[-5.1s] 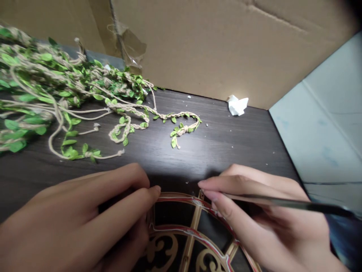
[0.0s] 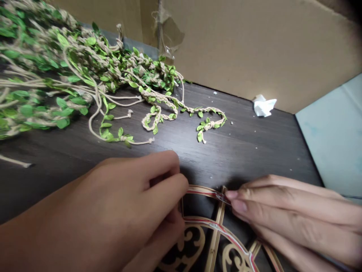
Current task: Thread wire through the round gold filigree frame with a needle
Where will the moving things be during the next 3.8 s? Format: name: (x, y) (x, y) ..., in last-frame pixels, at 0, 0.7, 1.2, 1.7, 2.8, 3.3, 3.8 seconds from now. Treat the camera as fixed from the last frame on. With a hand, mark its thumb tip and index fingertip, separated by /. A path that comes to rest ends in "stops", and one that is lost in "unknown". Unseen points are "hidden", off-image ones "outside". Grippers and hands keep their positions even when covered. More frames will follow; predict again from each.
metal tweezers: (294, 238) (293, 230) (329, 221) hidden hidden outside (294, 241)
right hand: (267, 238)/(231, 207) (252, 216)/(231, 209) (246, 201)/(262, 206) unknown

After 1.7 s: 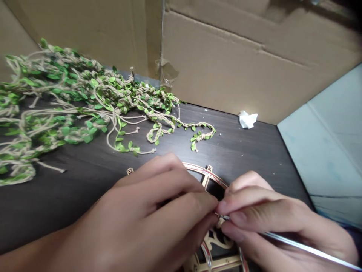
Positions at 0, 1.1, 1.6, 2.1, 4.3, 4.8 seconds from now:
metal tweezers: (286, 241) (282, 247) (252, 249) (250, 217) hidden hidden
left hand: (206, 211)/(223, 210) (218, 223)/(208, 220) unknown
right hand: (225, 226)/(238, 236) (224, 232)/(227, 237) (220, 241)/(220, 232) (274, 248)/(231, 187) (232, 233)/(216, 200) (237, 250)/(218, 207)

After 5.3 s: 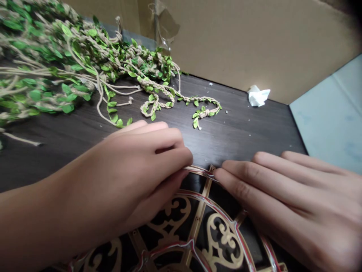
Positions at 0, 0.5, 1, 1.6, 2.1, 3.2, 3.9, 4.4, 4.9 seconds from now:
left hand: (185, 169)/(190, 172) (183, 169)/(192, 170) (183, 168)/(192, 167) (185, 168)/(192, 168) (185, 169)/(186, 170) (181, 173)/(181, 174) stops
right hand: (248, 203)/(222, 183) (233, 189)/(221, 178) (236, 186)/(224, 179) (238, 187)/(220, 176) (241, 188)/(219, 177) (231, 197)/(215, 181) (229, 192)/(213, 177) (238, 196)/(216, 182) (237, 196)/(216, 182)

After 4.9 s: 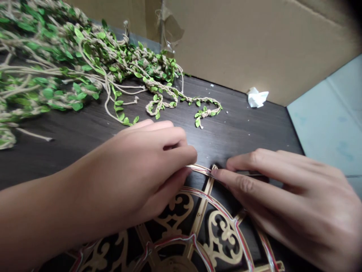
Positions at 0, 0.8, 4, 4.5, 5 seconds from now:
metal tweezers: (261, 177) (262, 183) (268, 192) (267, 201) (265, 204)
right hand: (237, 190)/(217, 177) (230, 187)/(217, 177) (237, 180)/(228, 175) (238, 187)/(226, 182) (237, 185)/(225, 182)

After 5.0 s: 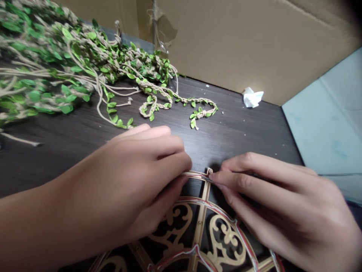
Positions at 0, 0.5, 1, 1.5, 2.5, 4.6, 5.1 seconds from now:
metal tweezers: (260, 206) (260, 205) (260, 206) (261, 205) (262, 205) (260, 195) (260, 187)

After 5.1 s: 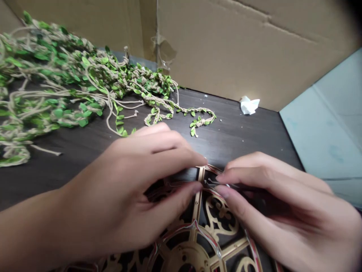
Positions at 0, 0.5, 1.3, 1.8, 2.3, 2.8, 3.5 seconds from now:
metal tweezers: (252, 190) (265, 206) (270, 202) (261, 202) (261, 201) (279, 171) (268, 169)
left hand: (189, 183)/(203, 172) (196, 201)/(209, 214) (191, 187)/(204, 175) (192, 205)/(214, 210) (190, 204)/(208, 214) (182, 183)/(198, 179) (177, 157)/(182, 154)
right hand: (227, 191)/(223, 189) (226, 205)/(224, 210) (232, 199)/(228, 203) (225, 200)/(221, 204) (222, 205)/(220, 205) (255, 176)/(261, 173) (247, 177)/(240, 174)

